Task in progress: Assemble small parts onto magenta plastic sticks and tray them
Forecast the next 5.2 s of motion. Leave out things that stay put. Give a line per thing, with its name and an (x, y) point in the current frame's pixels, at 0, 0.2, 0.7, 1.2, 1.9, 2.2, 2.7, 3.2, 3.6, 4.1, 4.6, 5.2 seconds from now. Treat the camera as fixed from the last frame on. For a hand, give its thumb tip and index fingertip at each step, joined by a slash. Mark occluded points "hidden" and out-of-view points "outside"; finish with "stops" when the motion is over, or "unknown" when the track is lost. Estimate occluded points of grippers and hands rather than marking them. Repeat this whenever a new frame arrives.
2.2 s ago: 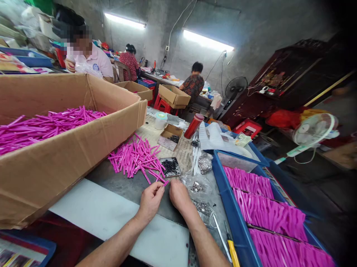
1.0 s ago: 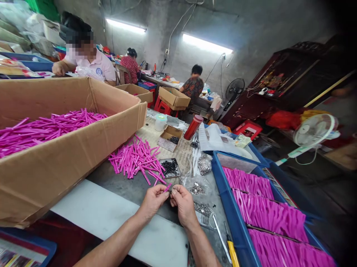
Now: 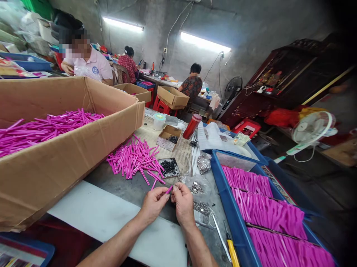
right hand: (174, 186)/(174, 190) (174, 186)/(174, 189) (172, 186)/(174, 189) (182, 195)/(181, 195) (179, 203)/(174, 205) stops

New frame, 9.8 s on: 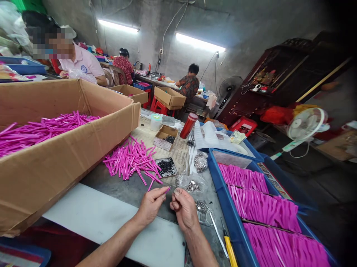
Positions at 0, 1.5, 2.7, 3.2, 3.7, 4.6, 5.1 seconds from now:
magenta plastic stick: (167, 191) (176, 197) (177, 196) (177, 195) (179, 196) (179, 198) (179, 199)
left hand: (165, 195)/(171, 188) (172, 203)/(179, 194) (174, 203)/(180, 196) (177, 205)/(177, 196) (178, 205)/(181, 197) stops
right hand: (175, 192)/(177, 196) (178, 197)/(177, 198) (179, 196)/(176, 200) (179, 196)/(178, 195) (181, 196)/(179, 200) stops

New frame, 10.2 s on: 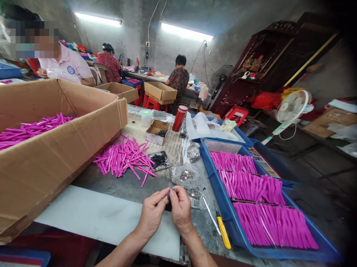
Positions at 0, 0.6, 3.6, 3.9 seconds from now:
magenta plastic stick: (168, 192) (171, 190) outside hidden
left hand: (168, 198)/(172, 190) (169, 198)/(174, 190) outside unknown

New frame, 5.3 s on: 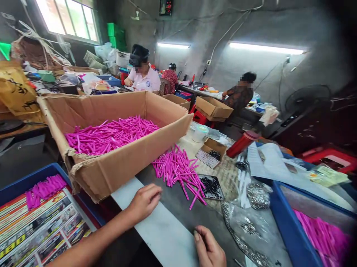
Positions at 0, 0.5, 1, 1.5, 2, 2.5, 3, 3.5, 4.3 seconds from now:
magenta plastic stick: hidden hidden (202, 222) (203, 207) (201, 200) (200, 198) (199, 198) (199, 197) (199, 193)
left hand: (159, 194)/(162, 196) (188, 190)/(186, 191) (200, 219)/(198, 219) (213, 218)/(211, 214) (209, 197)/(206, 193) (208, 196)/(206, 194) (207, 196)/(206, 195) (206, 196)/(205, 195) (206, 195)/(206, 197)
right hand: (197, 235)/(195, 232) (199, 233)/(194, 235) (205, 226)/(200, 227) (213, 226)/(207, 230) (226, 198)/(220, 194) (217, 191)/(212, 191) (216, 191)/(213, 191) (215, 191)/(211, 191) (215, 191)/(213, 194)

